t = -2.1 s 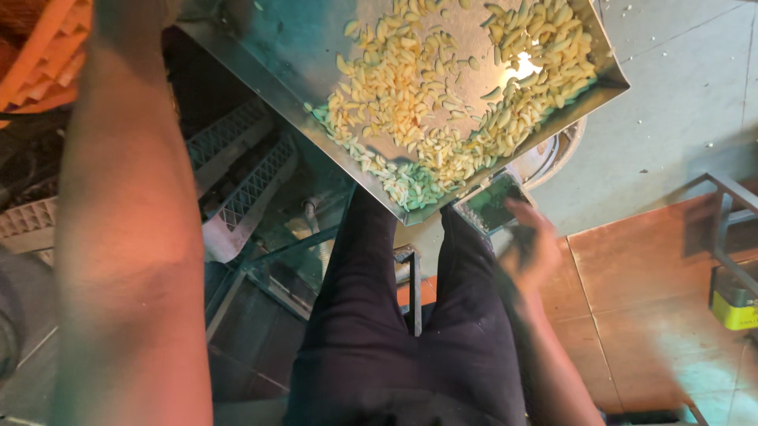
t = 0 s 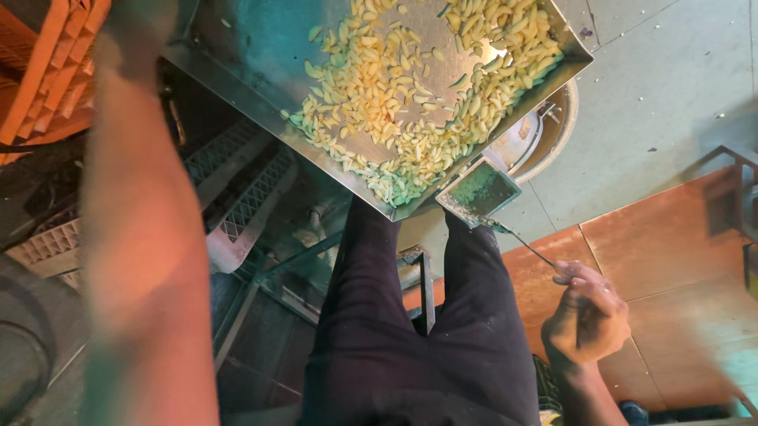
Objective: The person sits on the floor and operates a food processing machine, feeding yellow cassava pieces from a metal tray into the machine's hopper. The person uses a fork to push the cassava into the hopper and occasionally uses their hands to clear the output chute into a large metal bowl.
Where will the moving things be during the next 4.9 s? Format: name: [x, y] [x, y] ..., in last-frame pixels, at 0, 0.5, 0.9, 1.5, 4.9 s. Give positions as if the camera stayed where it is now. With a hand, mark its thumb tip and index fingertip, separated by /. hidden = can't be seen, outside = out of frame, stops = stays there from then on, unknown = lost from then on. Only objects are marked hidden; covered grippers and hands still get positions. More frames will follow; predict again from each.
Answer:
metal fork: [529, 247] [506, 236] [485, 226] [455, 212] [478, 192]
right hand: [576, 281]/[580, 282] [517, 239]/[513, 219] [508, 236]/[505, 223] [479, 217]/[464, 209] [495, 257]/[498, 233]

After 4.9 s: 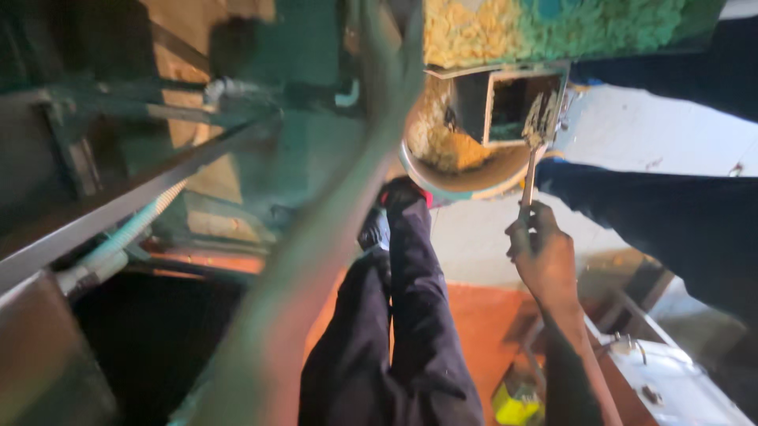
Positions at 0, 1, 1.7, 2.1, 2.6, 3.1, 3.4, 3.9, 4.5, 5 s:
metal fork: [532, 163] [484, 217] [629, 207] [598, 128] [608, 187] [604, 160] [601, 144] [605, 113] [604, 119] [609, 126]
metal swing-bolt latch: hidden [640, 144] [640, 144] [640, 144] [659, 153] [664, 137] [652, 141] [625, 157] [626, 193] [630, 187]
right hand: [523, 224]/[527, 206] [477, 268]/[480, 248] [636, 205]/[657, 198] [635, 215]/[652, 210] [666, 194]/[640, 190] [678, 180]/[649, 164] [646, 182]/[648, 164] [600, 203]/[624, 173] [617, 220]/[622, 223] [632, 212]/[638, 202]

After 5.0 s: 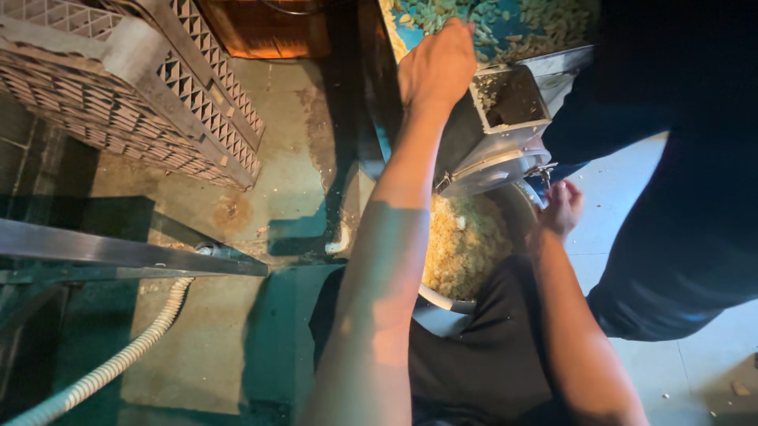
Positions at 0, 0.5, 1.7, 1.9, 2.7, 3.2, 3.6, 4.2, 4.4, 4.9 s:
metal fork: [469, 12] [473, 12] outside outside outside outside [544, 191] [509, 235] [479, 242] [474, 255]
round hinged metal machine cover: [497, 172] [497, 172] [497, 172] [497, 172] [497, 172] [491, 218] [471, 229] [476, 231] [464, 233] [444, 235]
metal swing-bolt latch: [546, 172] [553, 170] [559, 170] [559, 169] [570, 173] stops
left hand: [469, 23]/[458, 38] [471, 23]/[459, 37] [484, 19]/[469, 31] [482, 16]/[468, 21] [487, 15]/[472, 25] [485, 21]/[470, 35] [553, 224]/[567, 227] [522, 264]/[496, 207] [501, 252]/[456, 196] [466, 254]/[448, 203]
right hand: [556, 181]/[558, 178] [562, 184]/[557, 181] [577, 183]/[571, 180] [567, 176]/[566, 174] [581, 179]/[593, 170] [522, 263]/[542, 249] [536, 267]/[526, 245] [506, 266]/[497, 261] [489, 281]/[479, 276] [478, 279]/[468, 280]

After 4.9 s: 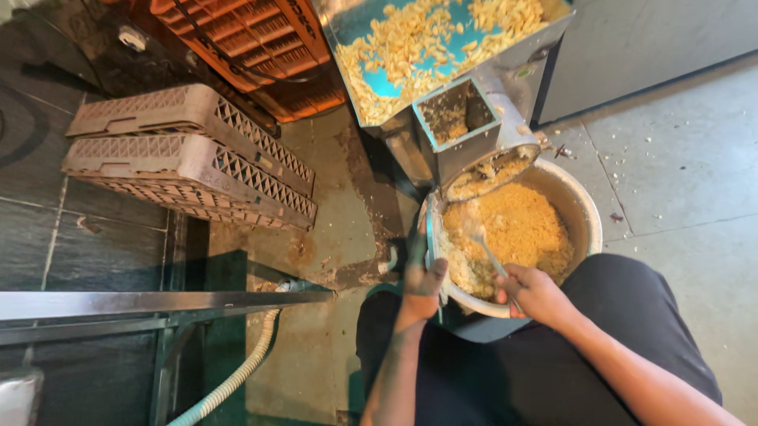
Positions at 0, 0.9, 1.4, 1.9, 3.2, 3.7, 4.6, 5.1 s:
metal fork: [490, 256] [492, 295] [484, 287] [474, 297] [470, 305] [454, 307] [468, 299] [494, 269]
left hand: [446, 260]/[432, 217] [442, 264]/[436, 224] [441, 265]/[425, 222] [442, 264]/[425, 223] [434, 266]/[427, 223] [426, 269]/[425, 223] [431, 265]/[424, 218] [432, 264]/[420, 218]
right hand: [498, 278]/[492, 281] [500, 326]/[491, 322] [484, 318]/[478, 315] [479, 323]/[474, 323] [486, 337]/[477, 312] [468, 336]/[466, 323] [478, 322]/[475, 313] [501, 297]/[503, 282]

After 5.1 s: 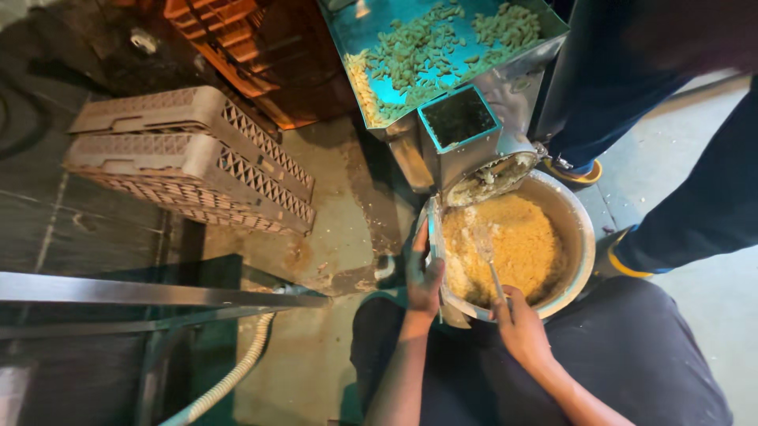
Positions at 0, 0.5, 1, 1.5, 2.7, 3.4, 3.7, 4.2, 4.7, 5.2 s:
metal fork: [494, 276] [533, 271] [533, 225] [483, 199] [491, 218] [459, 209] [484, 203] [494, 212] [483, 206] [488, 185]
round hinged metal machine cover: [436, 246] [432, 237] [432, 239] [437, 240] [432, 237] [429, 237] [434, 234] stops
right hand: [500, 303]/[502, 288] [544, 312]/[543, 283] [547, 248]/[534, 245] [490, 217]/[478, 212] [499, 235]/[485, 237] [466, 214]/[463, 212] [497, 217]/[497, 204] [503, 237]/[497, 222] [489, 230]/[488, 214] [496, 202]/[489, 190]

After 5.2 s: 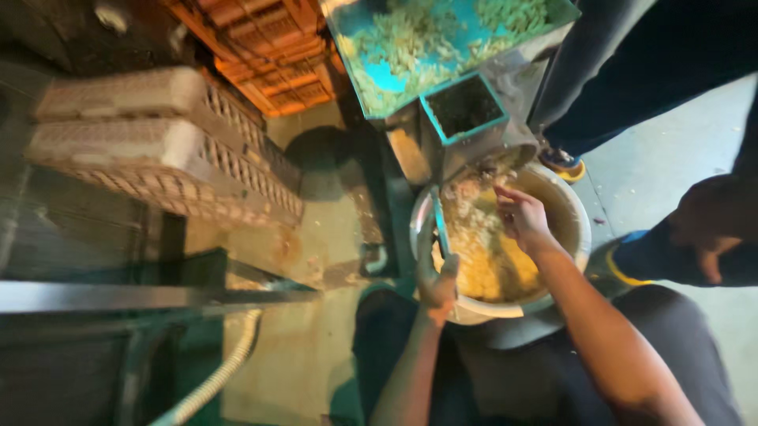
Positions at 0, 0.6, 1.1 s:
metal fork: [494, 186] [512, 251] [471, 205]
right hand: [502, 203]/[495, 190] [535, 271]/[521, 252] [487, 237]/[475, 203]

